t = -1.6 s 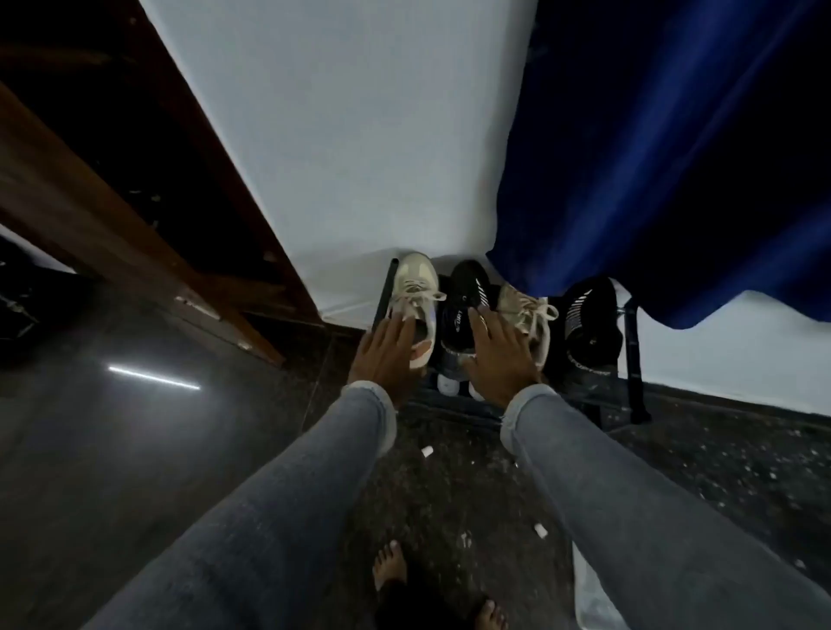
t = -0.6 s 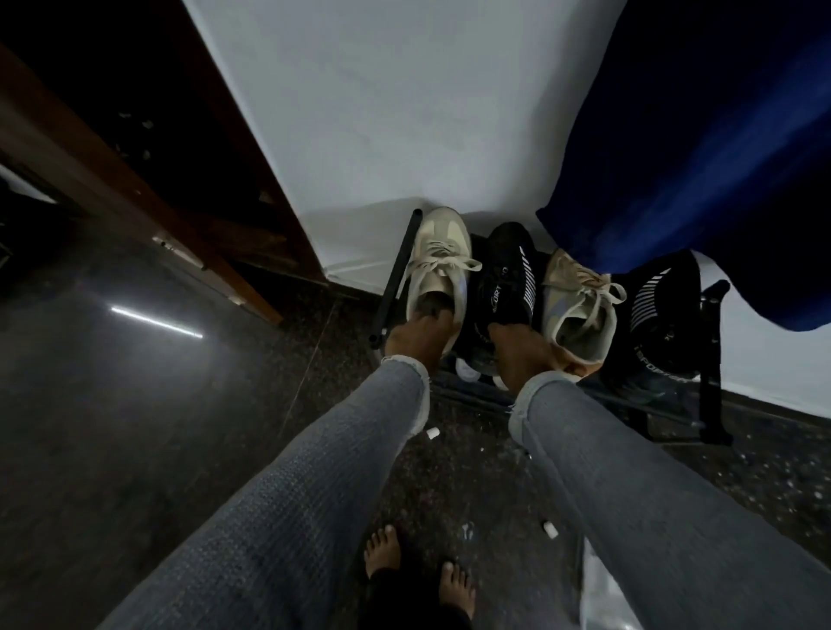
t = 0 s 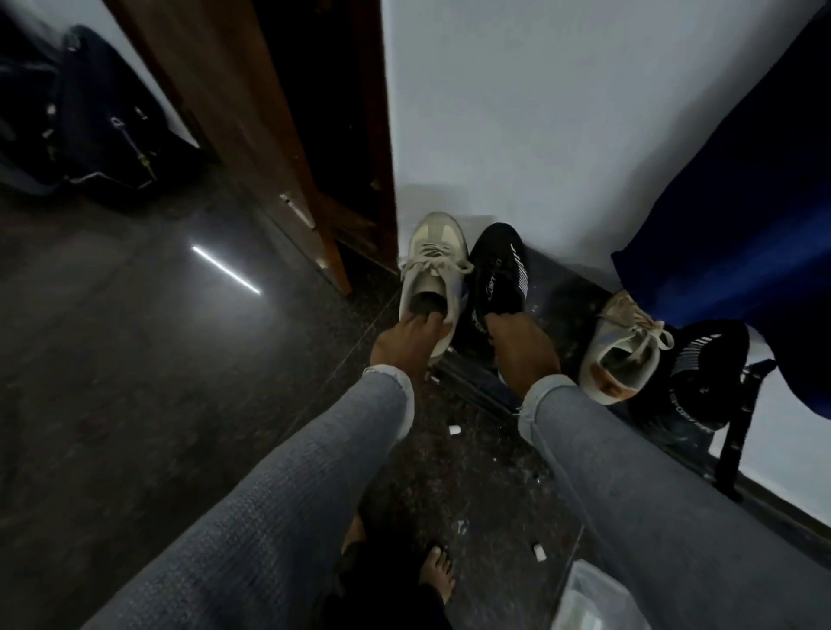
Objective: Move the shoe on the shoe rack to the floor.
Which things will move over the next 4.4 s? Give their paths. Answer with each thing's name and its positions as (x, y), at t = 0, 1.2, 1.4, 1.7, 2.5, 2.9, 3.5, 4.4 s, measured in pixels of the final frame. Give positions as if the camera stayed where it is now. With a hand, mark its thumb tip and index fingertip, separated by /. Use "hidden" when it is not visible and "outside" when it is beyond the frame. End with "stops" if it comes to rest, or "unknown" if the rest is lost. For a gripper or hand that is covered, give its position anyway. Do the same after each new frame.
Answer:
beige lace-up sneaker: (434, 279) (218, 461) (216, 445) (215, 451) (232, 455) stops
black sneaker with white stripes: (499, 286) (266, 434) (263, 426) (264, 423) (271, 426) stops
left hand: (420, 348)/(434, 321) (230, 482)/(232, 473) (229, 462)/(228, 456) (232, 471)/(230, 460) (278, 426)/(266, 397) (434, 373)/(432, 341) (624, 411)/(640, 374) (610, 394)/(616, 381)
right hand: (501, 343)/(493, 330) (272, 451)/(268, 451) (264, 436)/(262, 432) (273, 445)/(272, 444) (284, 417)/(296, 390) (461, 384)/(478, 362) (693, 447)/(708, 430) (688, 422)/(687, 406)

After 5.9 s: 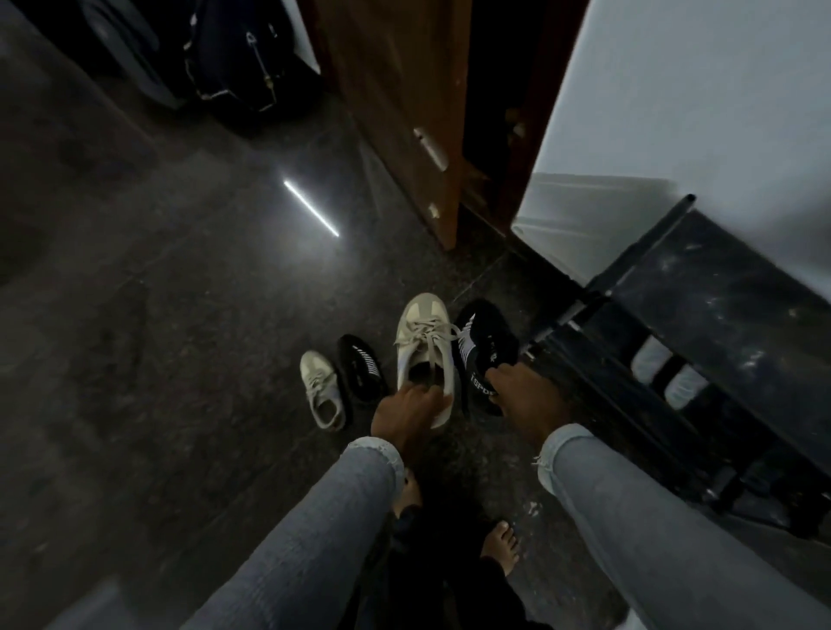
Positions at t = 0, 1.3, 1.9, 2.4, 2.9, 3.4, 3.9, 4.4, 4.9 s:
beige lace-up sneaker: (425, 356) (404, 351) (400, 345) stops
black sneaker with white stripes: (486, 353) (439, 329) stops
left hand: (439, 414)/(439, 398) (417, 371)/(416, 374) (472, 390)/(471, 375) (633, 407)/(629, 387) (804, 474)/outside (754, 540)/(802, 499) (714, 583)/(757, 539) outside/(736, 591) (661, 617)/(696, 577)
right hand: (498, 389)/(491, 379) (449, 371)/(449, 375) (498, 373)/(498, 369) (683, 421)/(693, 415) outside outside outside outside outside

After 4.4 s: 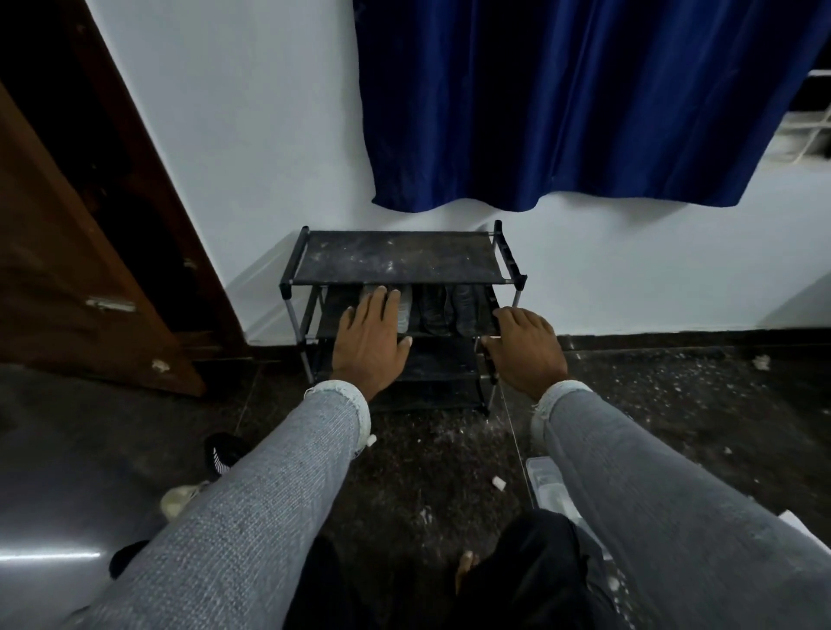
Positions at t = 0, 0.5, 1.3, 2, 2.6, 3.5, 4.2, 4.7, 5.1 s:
black sole: (436, 309) (436, 309) (436, 309) (436, 309) (438, 314) (439, 349) (436, 450) (434, 467) (434, 472)
black sole: (465, 309) (465, 309) (465, 309) (464, 314) (465, 321) (468, 350) (463, 441) (465, 471) (464, 476)
left hand: (409, 335)/(391, 289) (406, 355)/(390, 313) (436, 318)/(423, 315) (428, 336)/(424, 336) (441, 334)/(440, 334) (436, 372)/(433, 369) (434, 468)/(430, 466) (429, 490)/(423, 490) (428, 499)/(423, 505)
right hand: (485, 335)/(494, 315) (468, 353)/(479, 338) (480, 324)/(478, 342) (471, 342)/(468, 347) (472, 337)/(471, 342) (478, 373)/(479, 374) (472, 463)/(474, 465) (475, 493)/(476, 492) (477, 500)/(476, 495)

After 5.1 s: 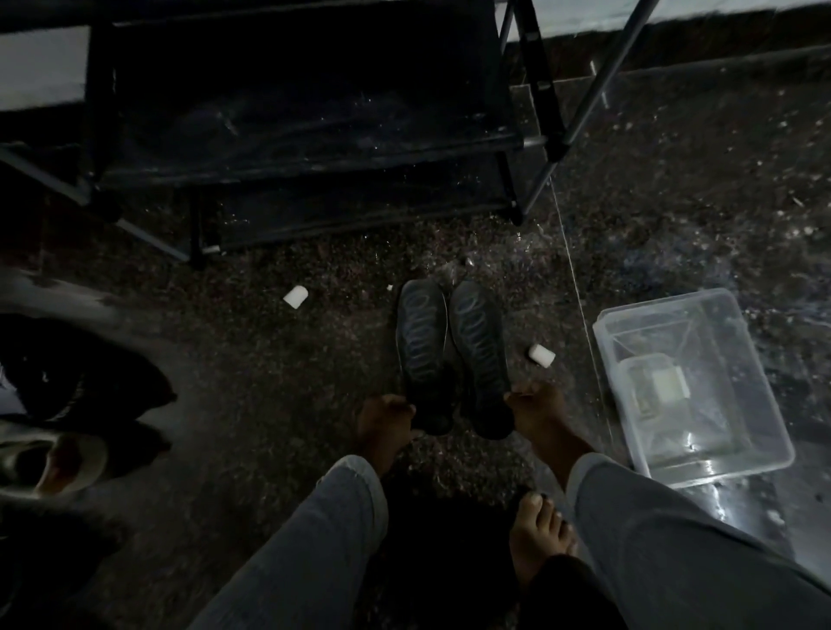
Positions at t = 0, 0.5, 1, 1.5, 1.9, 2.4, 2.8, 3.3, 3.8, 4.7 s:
whitish translucent sole: outside outside outside outside outside outside outside outside outside (258, 394)
whitish translucent sole: outside outside outside outside outside outside outside outside outside (358, 394)
left hand: (415, 405)/(407, 402) (411, 401)/(410, 397) (393, 379)/(397, 396) (171, 148)/(190, 171) outside outside outside outside outside/(26, 129) (255, 479)/(242, 487)
right hand: (504, 394)/(505, 392) (500, 383)/(501, 382) (504, 353)/(493, 363) (454, 142)/(451, 201) outside outside outside outside (283, 55)/(281, 64) (384, 448)/(382, 449)

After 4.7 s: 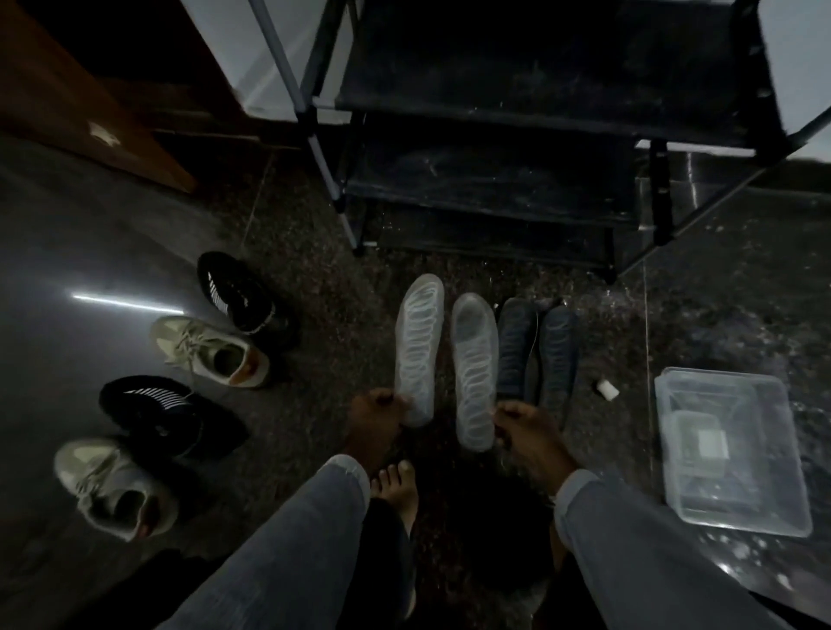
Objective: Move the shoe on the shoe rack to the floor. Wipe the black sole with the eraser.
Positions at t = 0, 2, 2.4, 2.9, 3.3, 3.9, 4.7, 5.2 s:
right hand: (488, 413)/(487, 413) (488, 401)/(487, 394) (510, 369)/(509, 363) (649, 337)/(658, 333) (815, 436)/outside (718, 466)/(715, 460) (685, 441)/(672, 438) (692, 415)/(688, 413)

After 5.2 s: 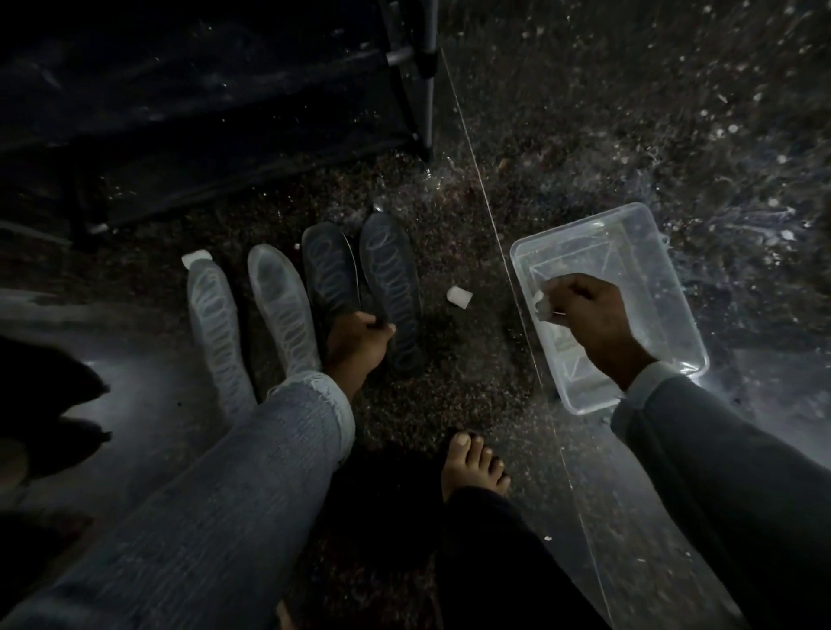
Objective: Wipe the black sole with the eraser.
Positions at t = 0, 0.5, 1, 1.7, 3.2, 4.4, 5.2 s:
black sole: (393, 291) (392, 289) (391, 295) (91, 205) outside outside outside
small off-white eraser: (543, 305) (463, 316) (466, 316) (98, 164) hidden hidden hidden
left hand: (396, 323)/(387, 327) (398, 327)/(383, 335) (390, 340)/(380, 330) (95, 376)/(40, 368) unknown
right hand: (550, 293)/(542, 294) (462, 297)/(458, 318) (466, 310)/(462, 304) (70, 144)/(43, 86) unknown

